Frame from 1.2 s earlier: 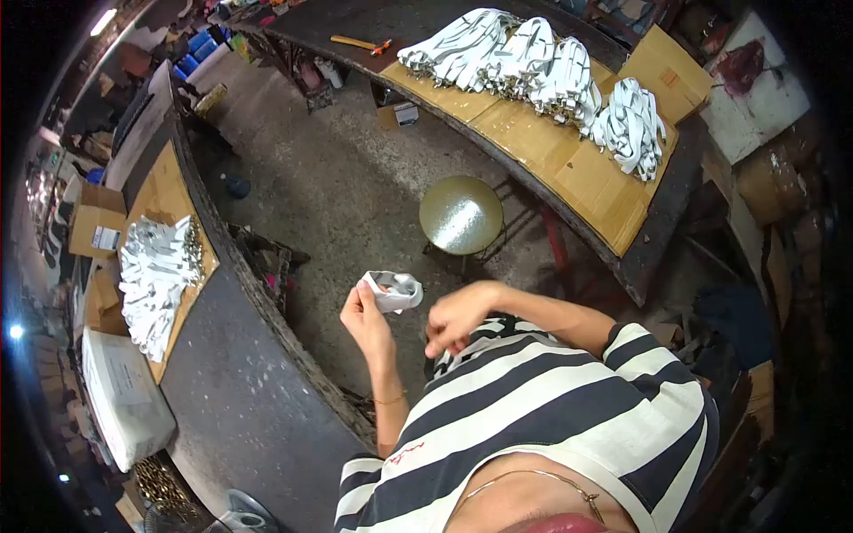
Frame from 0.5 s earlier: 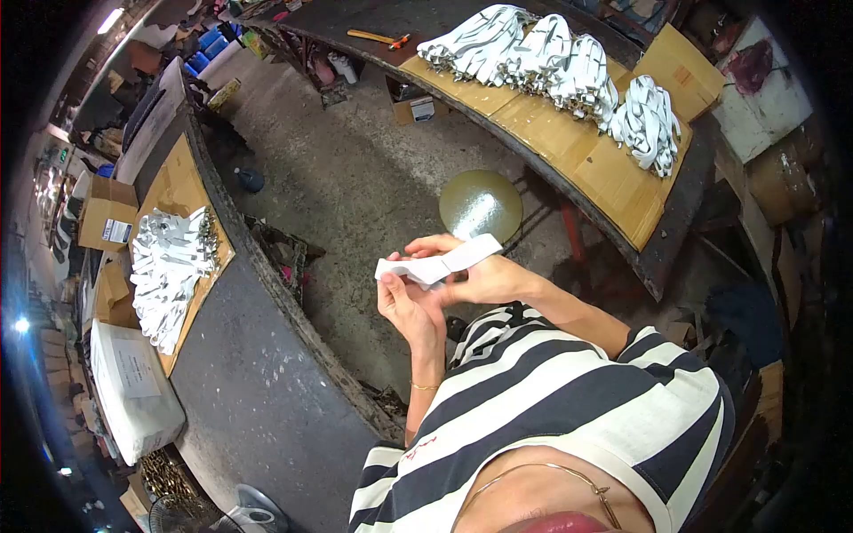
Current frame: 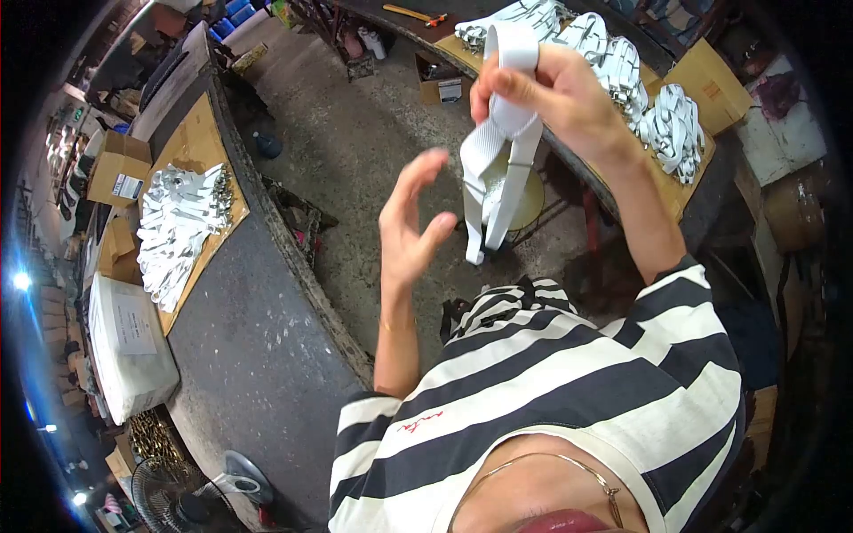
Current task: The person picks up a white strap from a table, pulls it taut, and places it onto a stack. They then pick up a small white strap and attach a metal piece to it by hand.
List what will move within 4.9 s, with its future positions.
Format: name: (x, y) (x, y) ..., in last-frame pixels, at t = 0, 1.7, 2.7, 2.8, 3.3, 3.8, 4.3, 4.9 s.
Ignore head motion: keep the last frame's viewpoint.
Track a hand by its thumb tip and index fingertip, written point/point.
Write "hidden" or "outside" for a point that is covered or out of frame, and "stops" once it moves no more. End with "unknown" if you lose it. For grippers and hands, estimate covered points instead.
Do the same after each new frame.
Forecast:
white suspender strap: (504, 140) (601, 89) (636, 64) (640, 64) (623, 64) (618, 72) stops
left hand: (458, 218)/(441, 160) (555, 250)/(557, 256) (639, 95)/(638, 102) (642, 100)/(642, 106) (630, 95)/(627, 102) (629, 99)/(627, 106) (622, 107)/(611, 112) (627, 166)/(621, 166)
right hand: (489, 82)/(475, 103) outside (656, 16)/(652, 18) (650, 14)/(647, 16) (627, 24)/(626, 27) (622, 33)/(623, 37) (633, 34)/(631, 41) (680, 98)/(688, 105)

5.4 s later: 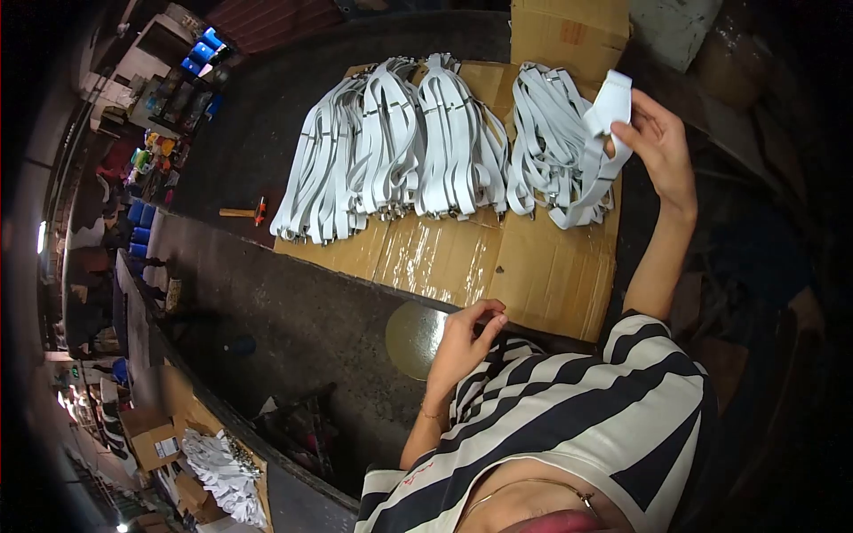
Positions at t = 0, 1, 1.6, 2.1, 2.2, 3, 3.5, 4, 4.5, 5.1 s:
white suspender strap: (600, 147) (402, 527) (378, 468) (366, 496) (365, 508) outside outside (283, 521) outside outside
small dark metal tool: (500, 270) (500, 270) (491, 269) (371, 395) (332, 465) outside hidden hidden hidden hidden
left hand: (502, 318)/(499, 311) (384, 519)/(370, 507) (384, 462)/(368, 458) (365, 488)/(351, 483) (362, 501)/(348, 498) outside outside (292, 514)/(287, 518) (295, 524)/(291, 529) outside
right hand: (612, 122)/(606, 89) (402, 516)/(390, 511) (488, 274)/(488, 262) (376, 387)/(370, 379) (339, 458)/(332, 451) outside outside (273, 520)/(268, 519) outside outside

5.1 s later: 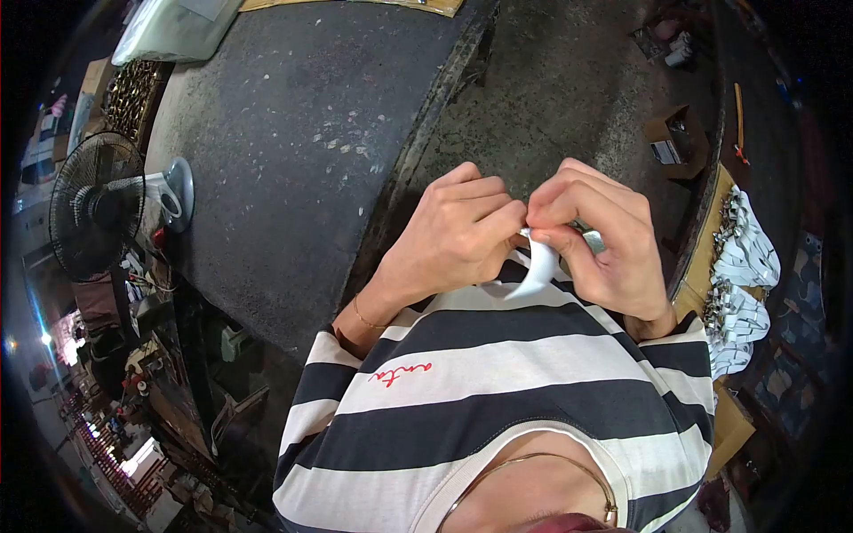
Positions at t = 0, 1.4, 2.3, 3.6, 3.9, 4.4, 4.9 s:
white suspender strap: (540, 266) (522, 247) (517, 285) (506, 279) (512, 276) (503, 283) (524, 299)
small dark metal tool: hidden (508, 209) hidden (523, 247) (533, 210) (548, 252) (533, 244)
left hand: (510, 226)/(503, 223) (498, 219)/(490, 216) (519, 266)/(507, 246) (492, 251)/(482, 243) (490, 249)/(492, 244) (505, 261)/(499, 245) (524, 278)/(512, 257)
right hand: (534, 232)/(546, 225) (510, 218)/(517, 205) (536, 259)/(533, 245) (517, 255)/(512, 233) (518, 229)/(517, 208) (537, 259)/(535, 240) (519, 254)/(519, 234)

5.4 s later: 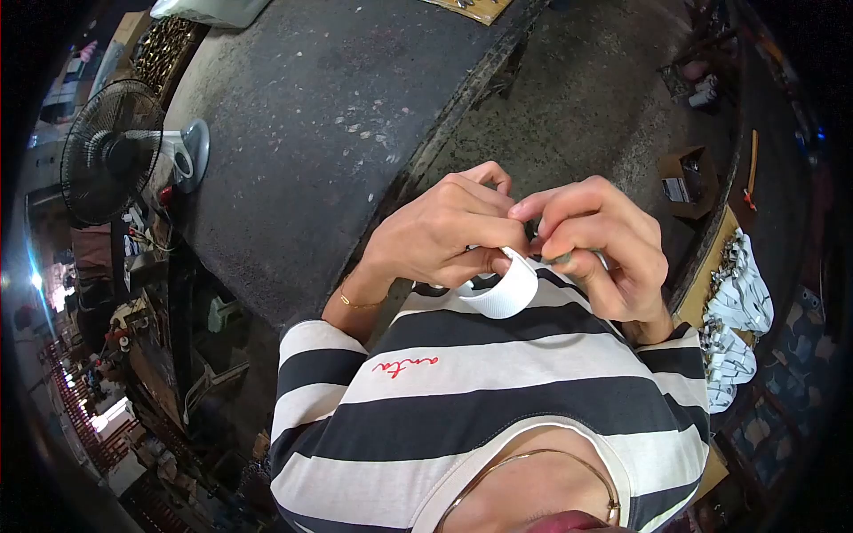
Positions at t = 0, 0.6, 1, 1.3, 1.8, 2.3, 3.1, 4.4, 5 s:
white suspender strap: (512, 285) (518, 271) (525, 246) (519, 249) (523, 239) (516, 246) (464, 260) (348, 301) (329, 272)
small dark metal tool: (561, 259) (557, 237) (530, 204) (536, 217) (536, 196) (569, 199) (461, 230) (332, 273) (377, 252)
left hand: (515, 276)/(505, 256) (506, 240)/(506, 232) (498, 216)/(493, 215) (501, 219)/(495, 217) (495, 205)/(484, 210) (472, 204)/(481, 208) (440, 210)/(437, 213) (347, 247)/(347, 249) (396, 258)/(378, 237)
right hand: (543, 271)/(543, 250) (546, 243)/(546, 226) (519, 213)/(526, 202) (535, 221)/(534, 209) (528, 206)/(525, 196) (558, 210)/(555, 191) (462, 231)/(457, 214) (329, 280)/(325, 268) (380, 256)/(370, 239)

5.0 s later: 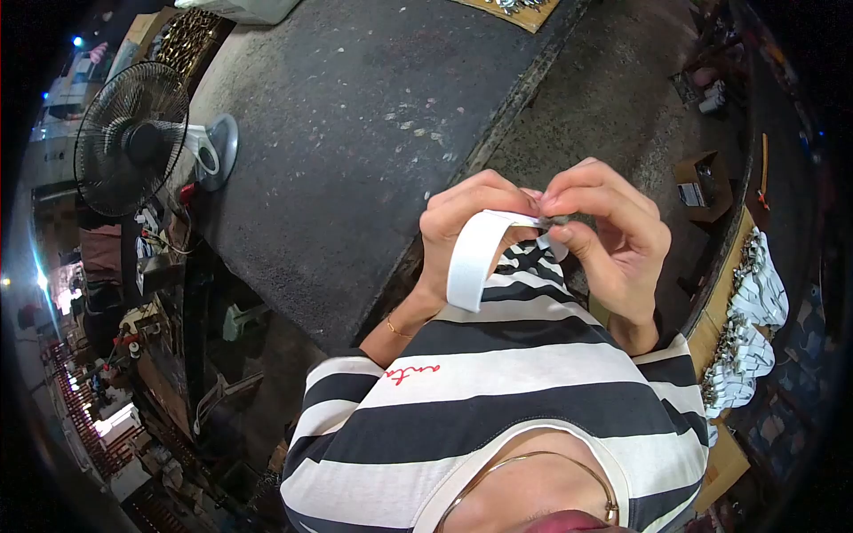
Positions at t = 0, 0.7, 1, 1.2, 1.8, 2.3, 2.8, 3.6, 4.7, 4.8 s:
white suspender strap: (477, 247) (613, 210) (638, 189) (642, 195) (640, 208) (633, 205) (624, 203) (616, 205) stops
small dark metal tool: (553, 221) (660, 190) (685, 173) (682, 178) (679, 175) (670, 176) (665, 178) (666, 201) (661, 185) (662, 174)
left hand: (542, 235)/(534, 211) (649, 207)/(638, 189) (652, 181)/(644, 185) (670, 184)/(655, 187) (671, 199)/(655, 191) (667, 188)/(645, 190) (662, 191)/(643, 191) (638, 172)/(636, 189) (639, 195)/(630, 197) (636, 207)/(623, 196)
right hand: (551, 226)/(551, 206) (648, 191)/(661, 175) (682, 178)/(678, 161) (673, 183)/(679, 165) (674, 178)/(678, 172) (662, 176)/(668, 167) (660, 181)/(663, 171) (659, 198)/(662, 186) (653, 185)/(663, 173) (651, 175)/(661, 162)

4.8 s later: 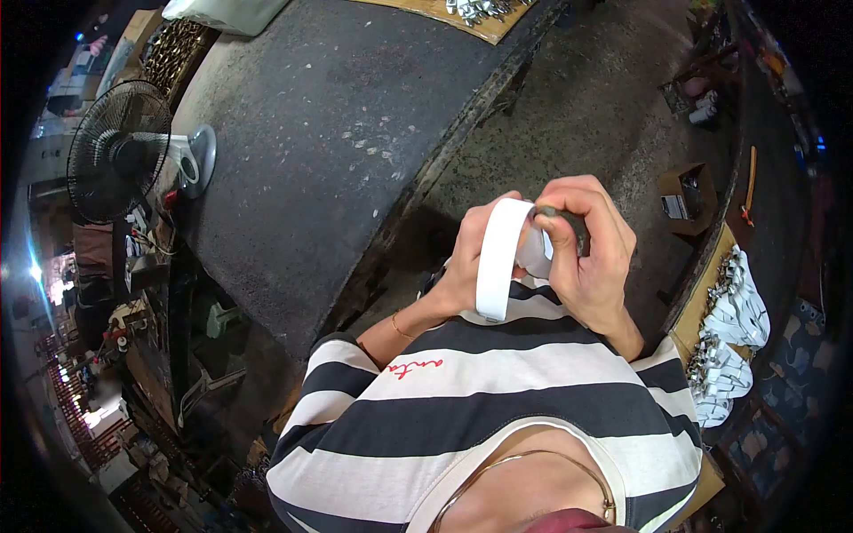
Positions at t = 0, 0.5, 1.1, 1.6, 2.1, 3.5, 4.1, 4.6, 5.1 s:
white suspender strap: (501, 249) (496, 250) (496, 259) (494, 260) (504, 273) (496, 282) (494, 277) (510, 277) (507, 290)
small dark metal tool: (549, 212) (545, 225) (550, 245) (558, 265) (562, 244) (558, 250) (578, 257) (542, 255) (562, 264)
left hand: (532, 244)/(523, 231) (523, 264)/(522, 233) (527, 266)/(522, 238) (516, 227)/(530, 238) (539, 257)/(537, 250) (527, 295)/(522, 263) (540, 274)/(538, 250) (533, 255)/(531, 227) (527, 258)/(532, 240)
right hand: (537, 213)/(546, 199) (541, 222)/(540, 212) (545, 237)/(544, 223) (541, 261)/(550, 248) (554, 243)/(561, 229) (543, 253)/(553, 239) (567, 259)/(571, 244) (526, 255)/(539, 238) (555, 266)/(548, 257)

